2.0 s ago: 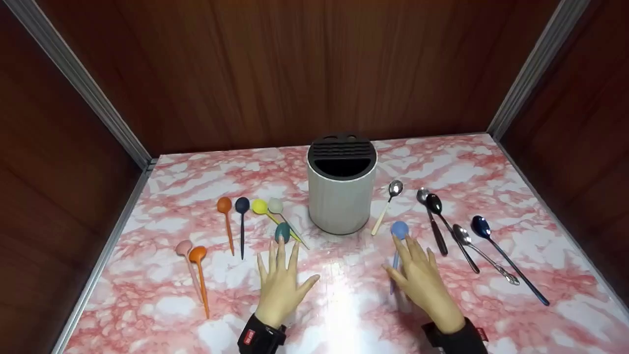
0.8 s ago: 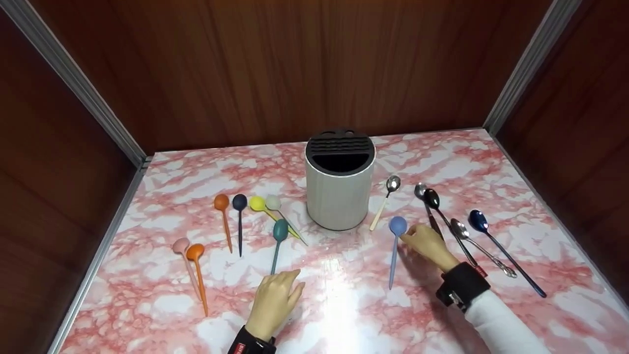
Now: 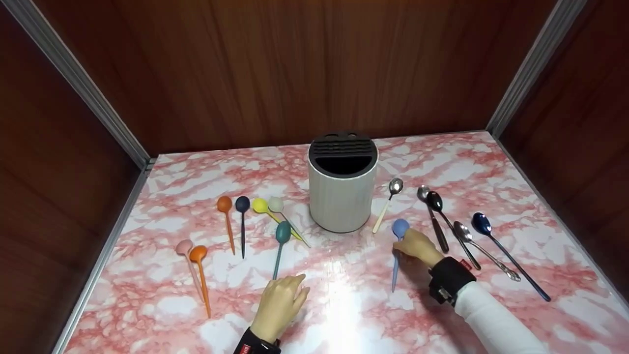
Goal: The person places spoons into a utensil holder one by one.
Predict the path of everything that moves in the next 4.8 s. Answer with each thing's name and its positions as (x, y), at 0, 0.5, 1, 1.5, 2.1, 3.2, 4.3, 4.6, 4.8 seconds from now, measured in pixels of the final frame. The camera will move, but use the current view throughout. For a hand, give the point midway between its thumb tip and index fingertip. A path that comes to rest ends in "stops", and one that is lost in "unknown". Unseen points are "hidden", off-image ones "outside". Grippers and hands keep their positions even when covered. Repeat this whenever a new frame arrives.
light blue plastic spoon: (397, 253) (398, 253) (401, 245) (408, 213) (404, 169) (358, 121) (345, 150) (348, 155) (341, 160)
right hand: (403, 247) (403, 246) (405, 234) (411, 205) (406, 166) (363, 120) (350, 146) (351, 150) (352, 152)

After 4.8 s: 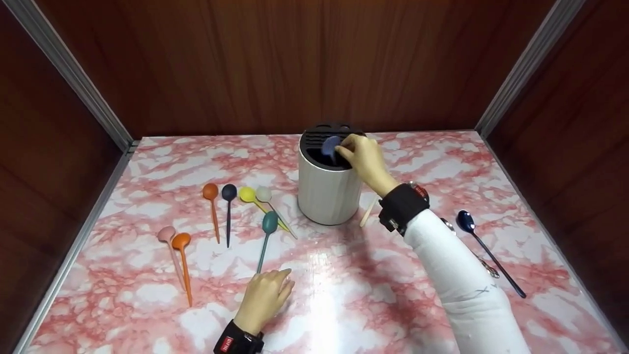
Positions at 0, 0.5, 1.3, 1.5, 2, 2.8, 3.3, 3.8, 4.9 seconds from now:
steel spoon with dark brown handle: (420, 214) (420, 214) (420, 214) (420, 214) (420, 214) (420, 214) (420, 214) (416, 217) (412, 204)
right hand: (344, 145) (351, 145) (404, 149) (412, 162) (421, 186) (425, 207) (423, 208) (416, 213) (413, 198)

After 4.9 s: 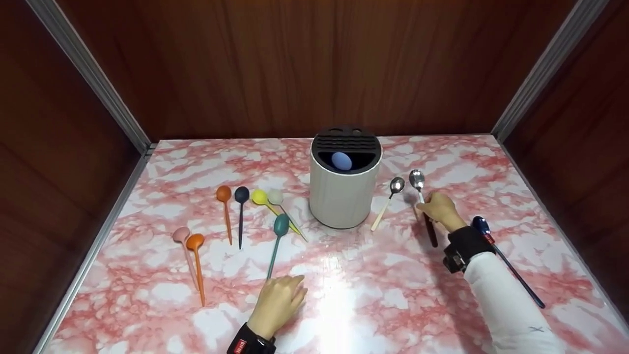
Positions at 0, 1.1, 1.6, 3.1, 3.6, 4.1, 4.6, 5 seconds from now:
steel spoon with dark brown handle: (425, 208) (420, 159) (410, 132) (364, 125) (360, 134) (356, 145) (353, 147) (346, 150)
right hand: (426, 203) (424, 153) (413, 127) (366, 113) (362, 124) (357, 135) (358, 143) (358, 151)

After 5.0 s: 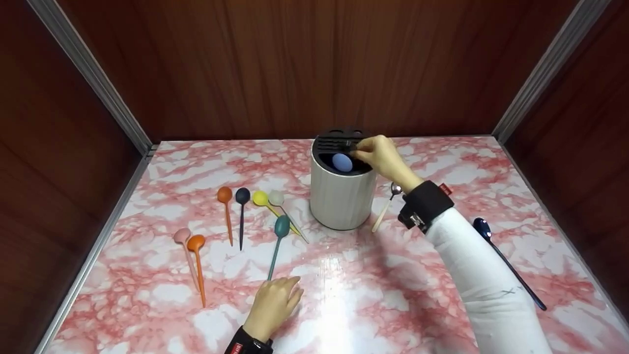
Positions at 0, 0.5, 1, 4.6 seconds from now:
steel spoon with dark brown handle: (347, 150) (335, 164) stops
right hand: (359, 152) (368, 148) (393, 145) (429, 214)

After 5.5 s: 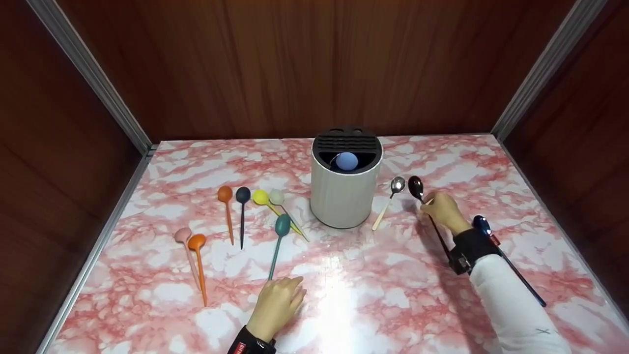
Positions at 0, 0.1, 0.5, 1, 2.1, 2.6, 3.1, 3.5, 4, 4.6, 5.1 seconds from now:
glossy black long spoon: (430, 216) (431, 217) (427, 212) (422, 199) (414, 168) (408, 142) (401, 118) (395, 104) (376, 113) (364, 131) (361, 144)
right hand: (427, 201) (427, 201) (425, 196) (423, 183) (420, 152) (415, 127) (410, 102) (403, 92) (382, 104) (371, 121) (367, 137)

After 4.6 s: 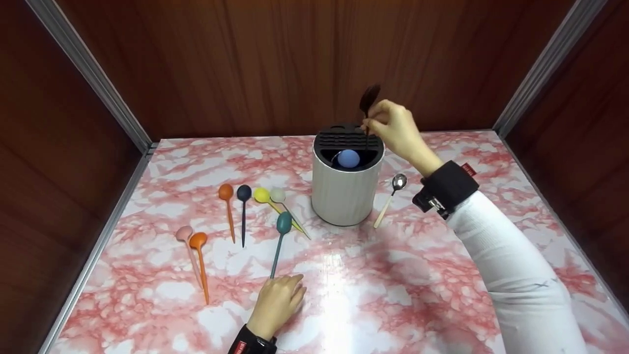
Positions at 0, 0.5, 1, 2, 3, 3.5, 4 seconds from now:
glossy black long spoon: (367, 128) (363, 141) (362, 145) (338, 144) stops
left hand: (308, 279) (309, 279) (309, 279) (309, 277) (312, 275) (311, 271) (311, 265)
right hand: (373, 118) (370, 134) (367, 145) (383, 143) (404, 169) (397, 200) (398, 219)

